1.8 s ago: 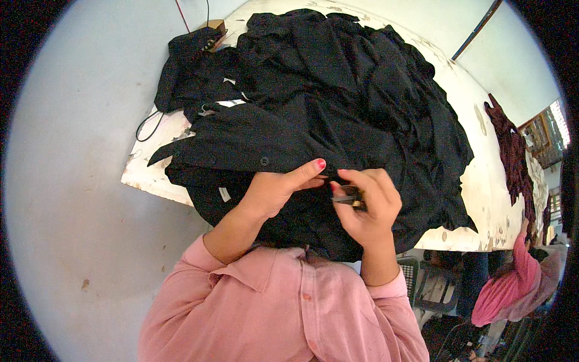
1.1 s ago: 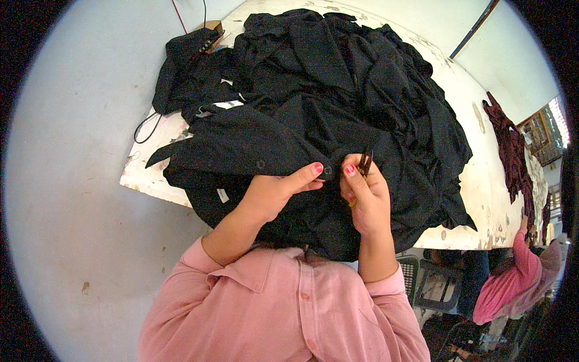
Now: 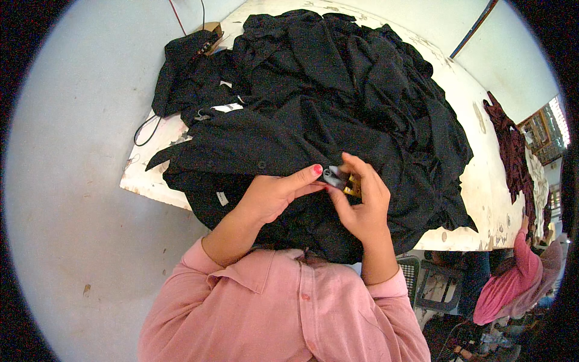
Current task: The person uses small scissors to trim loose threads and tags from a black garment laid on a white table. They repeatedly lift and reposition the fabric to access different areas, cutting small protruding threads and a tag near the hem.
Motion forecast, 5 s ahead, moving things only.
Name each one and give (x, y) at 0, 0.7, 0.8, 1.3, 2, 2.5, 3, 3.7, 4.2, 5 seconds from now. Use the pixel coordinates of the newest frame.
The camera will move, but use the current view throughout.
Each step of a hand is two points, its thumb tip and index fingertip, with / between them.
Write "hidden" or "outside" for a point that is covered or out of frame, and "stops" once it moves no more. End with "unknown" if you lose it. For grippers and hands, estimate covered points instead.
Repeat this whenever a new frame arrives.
small yellow-handled thread snips: (344, 182) (324, 178) (317, 177) (330, 179) (336, 214) (357, 193) (374, 164) (311, 181) (313, 180) (361, 173)
left hand: (309, 166)/(319, 161) (293, 158)/(294, 157) (294, 158)/(296, 160) (293, 160)/(299, 152) (306, 167)/(310, 168) (305, 162)/(308, 159) (280, 157)/(286, 150) (290, 173)/(291, 160) (290, 172)/(292, 161) (253, 155)/(270, 155)
right hand: (335, 184)/(344, 157) (325, 188)/(327, 161) (321, 187)/(322, 162) (321, 180)/(326, 152) (325, 195)/(322, 179) (325, 215)/(346, 169) (354, 171)/(374, 136) (317, 188)/(311, 165) (318, 187)/(312, 166) (358, 175)/(356, 157)

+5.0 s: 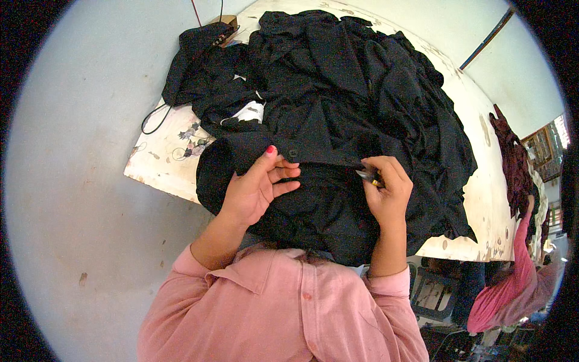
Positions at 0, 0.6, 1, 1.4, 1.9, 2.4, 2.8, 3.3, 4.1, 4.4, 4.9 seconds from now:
small yellow-handled thread snips: (371, 176) (316, 169) (312, 168) (330, 174) (336, 166) (393, 165) (393, 156) (370, 158) (364, 153) (390, 150) (368, 164)
black shirt with white flower print: (303, 179) (298, 181) (296, 181) (297, 180) (294, 181) (317, 175) (326, 176) (332, 178) (336, 180) (336, 178) (315, 174)
left hand: (267, 151)/(283, 152) (283, 169)/(285, 166) (283, 170)/(287, 165) (287, 171)/(289, 163) (244, 133)/(284, 148) (319, 142)/(324, 108) (335, 145)/(335, 120) (337, 140)/(338, 137) (337, 142)/(337, 140) (336, 142)/(333, 139) (308, 87)/(303, 88)
right hand: (367, 178)/(367, 160) (320, 180)/(319, 152) (317, 178)/(310, 156) (315, 173)/(314, 151) (310, 168)/(311, 151) (365, 157)/(361, 151) (368, 150)/(395, 113) (363, 169)/(380, 143) (363, 163)/(371, 146) (379, 154)/(391, 133) (334, 168)/(345, 162)

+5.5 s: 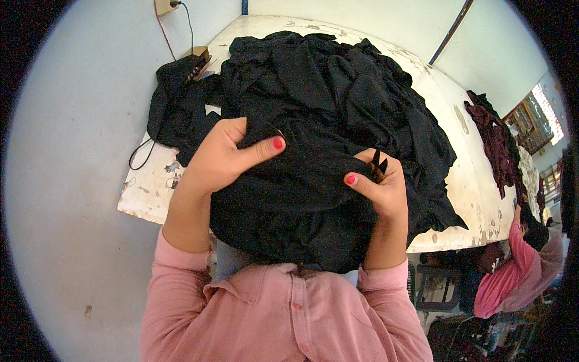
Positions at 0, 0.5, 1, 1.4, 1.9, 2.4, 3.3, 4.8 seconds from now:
small yellow-handled thread snips: (377, 168) (376, 183) (402, 171) (419, 171) (458, 165) (379, 229) (473, 83) (318, 194)
black shirt with white flower print: (299, 186) (296, 185) (299, 180) (302, 191) (311, 187) (274, 189) (274, 131) (286, 160)
left hand: (283, 145)/(280, 142) (246, 105)/(254, 110) (228, 79)/(240, 88) (272, 179)/(279, 130) (257, 152)/(259, 105) (176, 139)/(178, 112) (149, 91)/(164, 66) (248, 183)/(245, 163)
right hand: (342, 180)/(349, 168) (351, 196)/(355, 181) (374, 174)/(376, 158) (388, 173)/(394, 158) (438, 162)/(444, 149) (364, 260)/(357, 232) (448, 63)/(446, 60) (297, 181)/(296, 170)

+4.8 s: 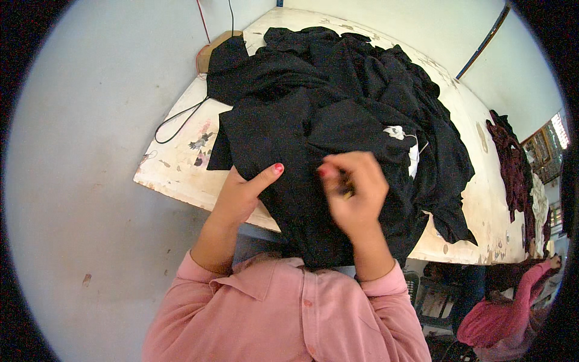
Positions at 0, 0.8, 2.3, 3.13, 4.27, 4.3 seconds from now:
small yellow-handled thread snips: (346, 186) (423, 187) (329, 199) (349, 180) (323, 185) (322, 185)
black shirt with white flower print: (317, 149) (314, 151) (316, 162) stops
left hand: (277, 167)/(274, 148) (273, 165)/(271, 151) (297, 198)/(291, 152) (301, 184)/(288, 148) (306, 192)/(299, 158) (306, 192)/(299, 158)
right hand: (327, 171)/(328, 159) (402, 206)/(392, 199) (333, 209)/(329, 185) (323, 186)/(325, 189) (331, 193)/(324, 168) (331, 192)/(324, 168)

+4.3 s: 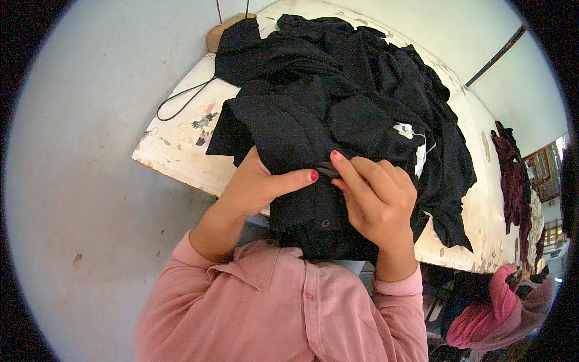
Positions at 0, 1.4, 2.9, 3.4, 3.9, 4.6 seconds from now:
small yellow-handled thread snips: (332, 171) (346, 182) (343, 170) (329, 171) (347, 171) (427, 142)
black shirt with white flower print: (324, 148) (322, 142) (337, 137) (334, 139) (333, 142) (352, 141)
left hand: (314, 177)/(309, 142) (300, 141)/(299, 129) (303, 164)/(313, 164) (303, 152)/(309, 154) (286, 137)/(306, 127) (319, 90)/(324, 107)
right hand: (339, 180)/(335, 153) (347, 193)/(348, 163) (322, 166)/(322, 161) (332, 182)/(331, 158) (323, 194)/(337, 148) (402, 132)/(391, 125)

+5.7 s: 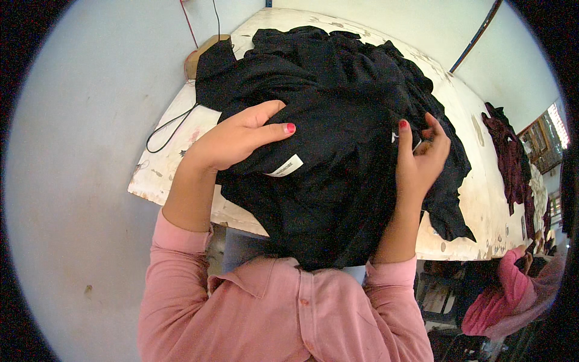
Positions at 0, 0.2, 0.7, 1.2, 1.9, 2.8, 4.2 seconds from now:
small yellow-handled thread snips: (422, 145) (347, 182) (394, 178) hidden hidden (292, 147) hidden
black shirt with white flower print: (317, 163) (313, 163) (308, 162) (307, 181) (324, 176) (310, 182) (299, 193)
left hand: (293, 130)/(298, 117) (297, 125)/(302, 120) (278, 128)/(284, 113) (158, 164)/(159, 165) (218, 149)/(221, 138) (275, 190)/(277, 177) (217, 189)/(230, 136)
right hand: (405, 122)/(424, 118) (334, 165)/(337, 141) (355, 178)/(370, 157) (408, 131)/(424, 124) (484, 120)/(485, 124) (288, 145)/(284, 128) (320, 138)/(322, 128)

